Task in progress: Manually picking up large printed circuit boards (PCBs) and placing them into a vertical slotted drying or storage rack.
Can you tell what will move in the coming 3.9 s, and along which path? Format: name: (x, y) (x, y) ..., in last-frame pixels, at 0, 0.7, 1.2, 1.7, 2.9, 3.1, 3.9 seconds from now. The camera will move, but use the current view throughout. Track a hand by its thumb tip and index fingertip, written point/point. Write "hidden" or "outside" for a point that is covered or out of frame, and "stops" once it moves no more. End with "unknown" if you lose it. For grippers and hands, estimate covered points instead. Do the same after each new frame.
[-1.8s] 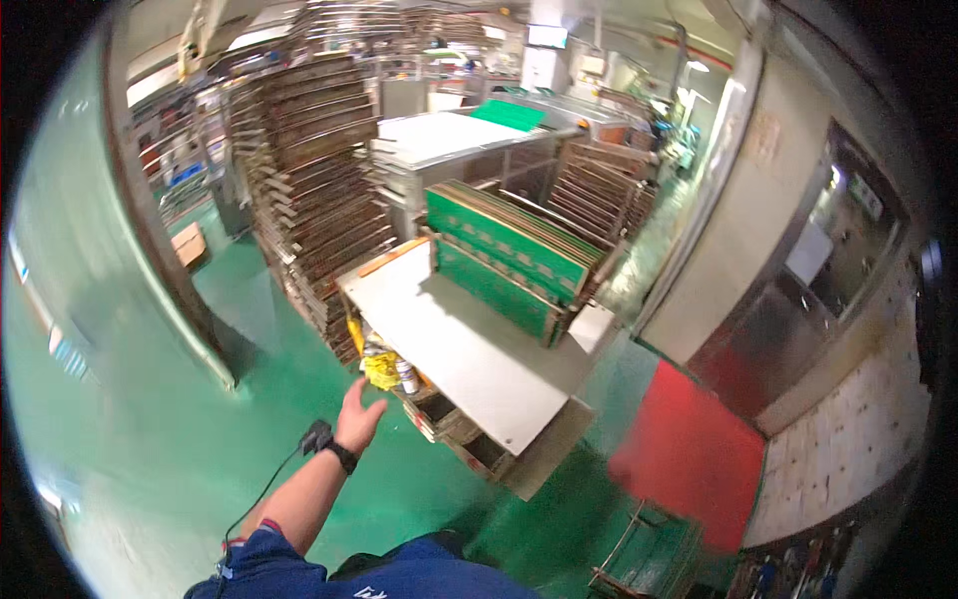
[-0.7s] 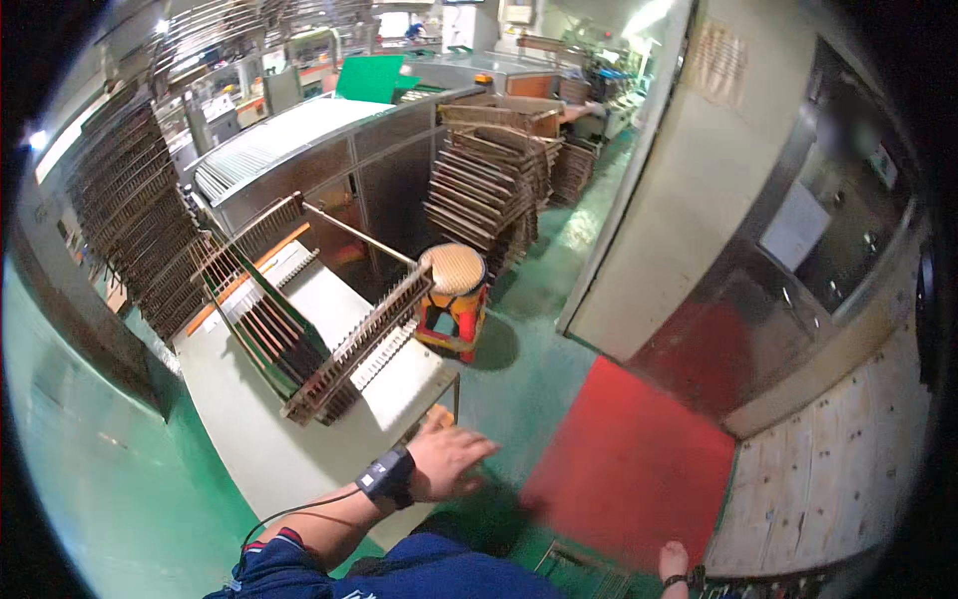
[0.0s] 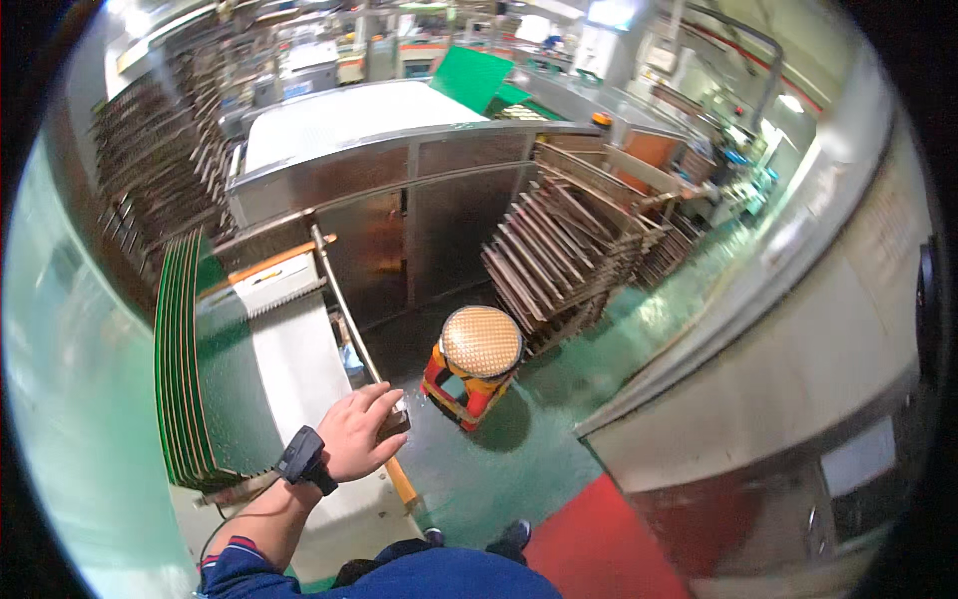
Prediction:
left hand: (400, 440)/(397, 394) (389, 416)/(363, 393) (383, 406)/(354, 395) (324, 435)/(293, 429) (475, 389)/(468, 402) (477, 408)/(485, 420) (477, 371)/(467, 381)
right hand: outside (559, 372)/(557, 364) (455, 297)/(447, 291) (327, 150)/(320, 143) (436, 289)/(424, 292) (447, 305)/(441, 301) (424, 283)/(414, 292)

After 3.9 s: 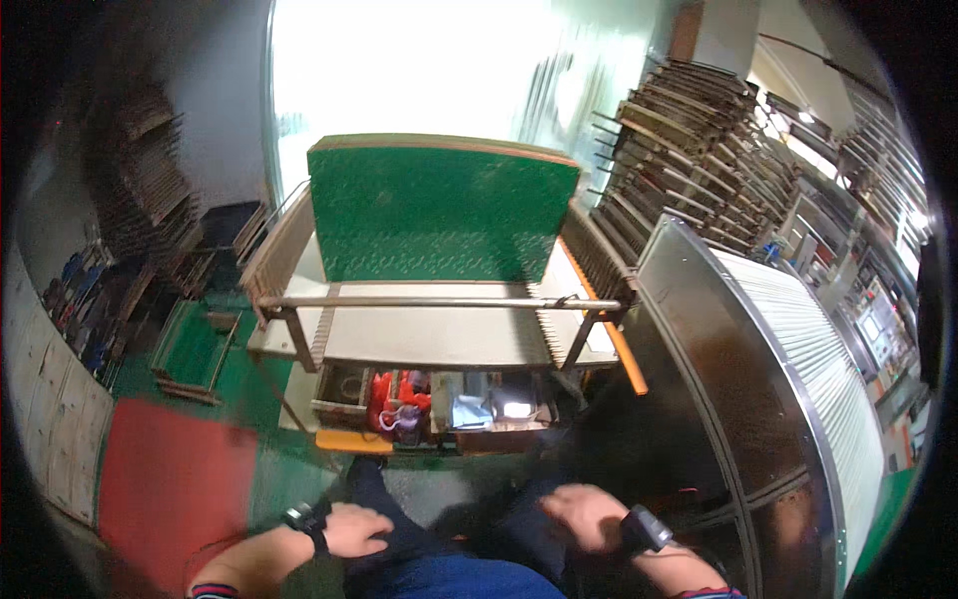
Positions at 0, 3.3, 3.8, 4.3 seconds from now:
left hand: (383, 548)/(383, 533) (424, 230)/(421, 207) stops

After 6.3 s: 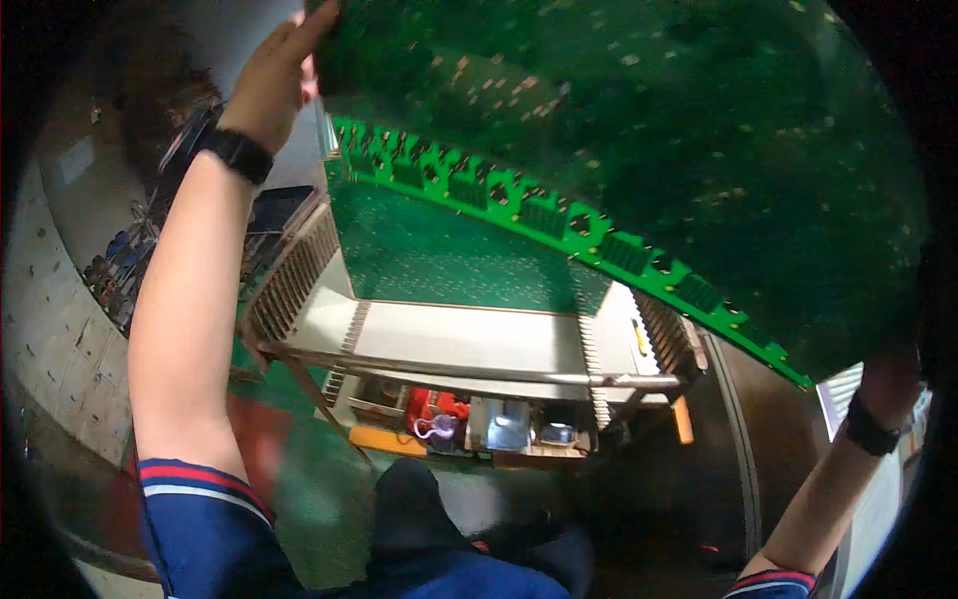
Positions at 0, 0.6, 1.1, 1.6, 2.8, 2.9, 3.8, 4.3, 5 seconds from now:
large green circuit board: (614, 142) (509, 115) (495, 133) (497, 135) (486, 161) (487, 161) (483, 153) (482, 154) (487, 160)
left hand: (323, 24)/(331, 32) (313, 106)/(320, 105) (312, 117)/(314, 114) (326, 116)/(325, 117) (317, 139)/(319, 134) (318, 138)/(319, 135) (308, 127)/(313, 125) (317, 128)/(316, 128) (406, 95)/(421, 49)

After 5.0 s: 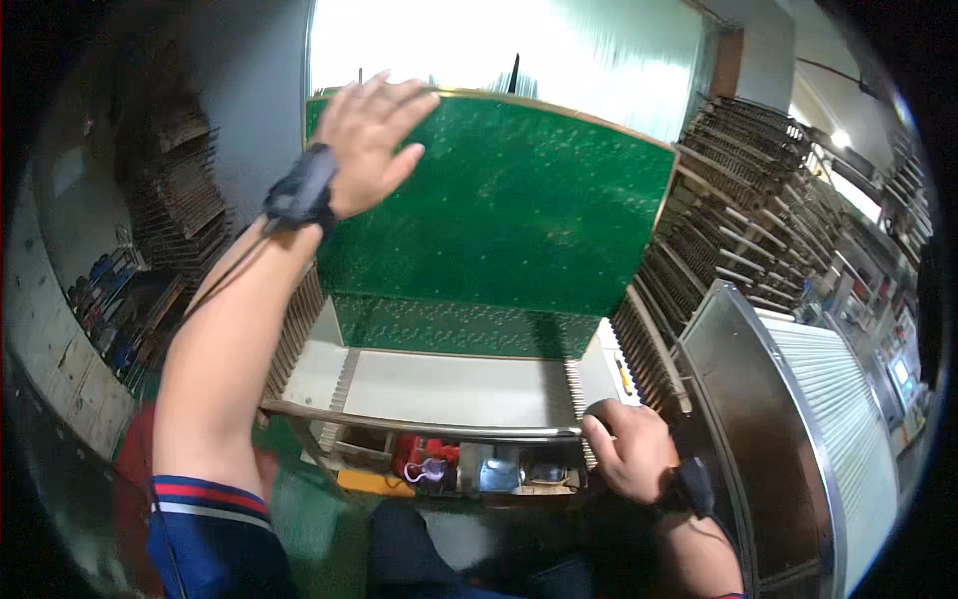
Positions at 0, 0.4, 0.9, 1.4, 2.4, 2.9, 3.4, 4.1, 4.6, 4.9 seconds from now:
large green circuit board: (486, 207) (494, 205) (491, 209) (486, 215) (474, 297) (482, 285) stops
left hand: (414, 143)/(431, 94) (473, 147)/(477, 96) (463, 131)/(444, 102) (450, 148)/(436, 106) (508, 304)/(524, 260) (513, 331)/(523, 294) (524, 342)/(536, 310) (712, 402)/(714, 381) (643, 410)/(654, 385) (473, 353)/(495, 313)
right hand: (587, 426)/(602, 426) (605, 431)/(606, 409) (599, 435)/(601, 413) (598, 436)/(592, 415) (606, 456)/(606, 427) (652, 432)/(661, 410) (830, 397)/(832, 390) (793, 390)/(793, 385) stops

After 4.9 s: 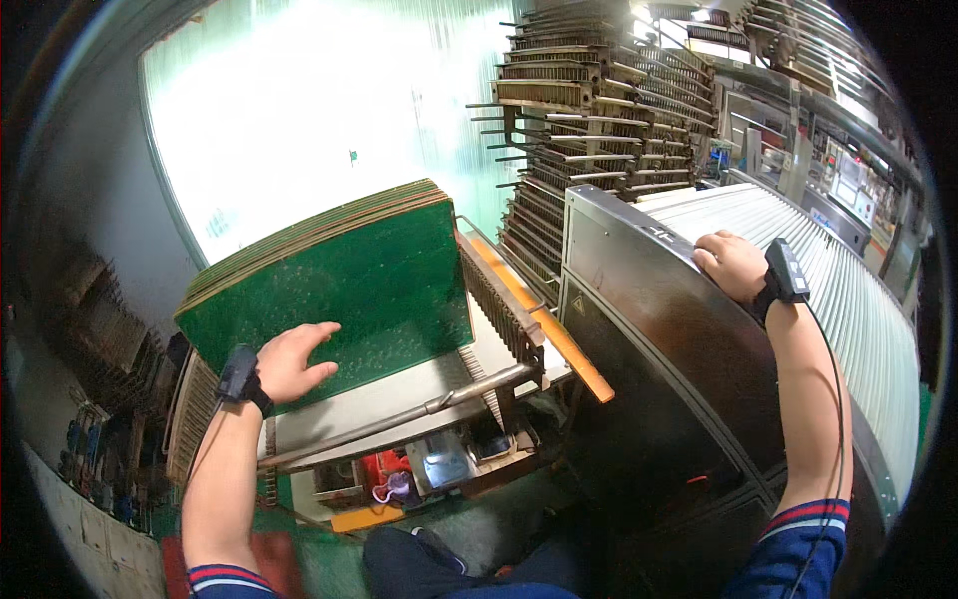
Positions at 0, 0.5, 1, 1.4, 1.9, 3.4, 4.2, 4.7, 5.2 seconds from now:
left hand: (331, 373)/(336, 328) (316, 355)/(314, 321) (317, 349)/(313, 317) (320, 348)/(316, 318) (324, 344)/(317, 314) (323, 342)/(314, 316) (316, 334)/(304, 307) unknown
right hand: (699, 255)/(701, 252) (701, 254)/(704, 255) (710, 250)/(715, 249) (543, 358)/(570, 358) (554, 340)/(581, 364) (765, 271)/(769, 268) (793, 234)/(791, 231) unknown

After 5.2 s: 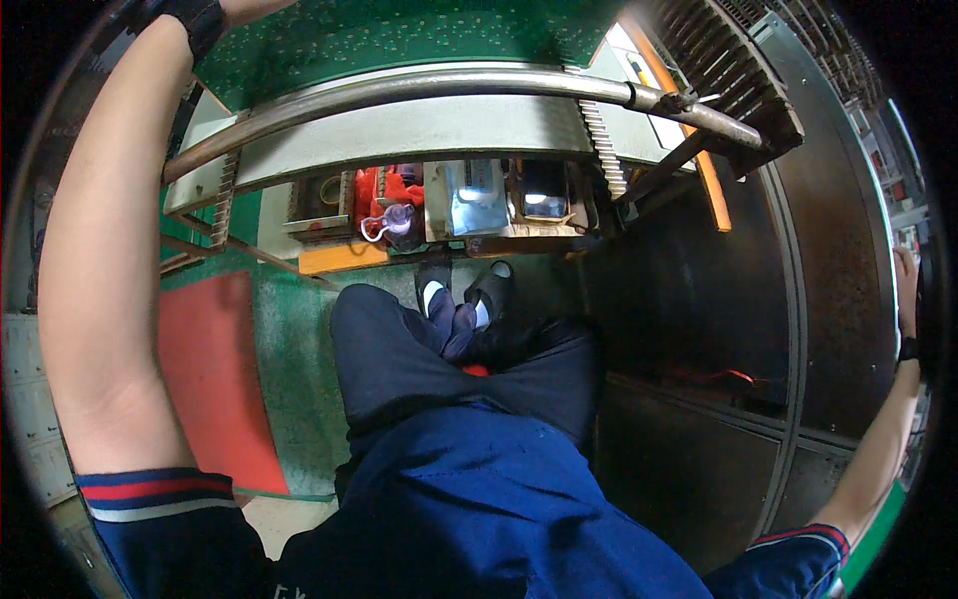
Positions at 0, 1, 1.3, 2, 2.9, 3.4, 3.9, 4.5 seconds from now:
left hand: outside outside outside (338, 16)/outside (381, 39)/(400, 2) unknown

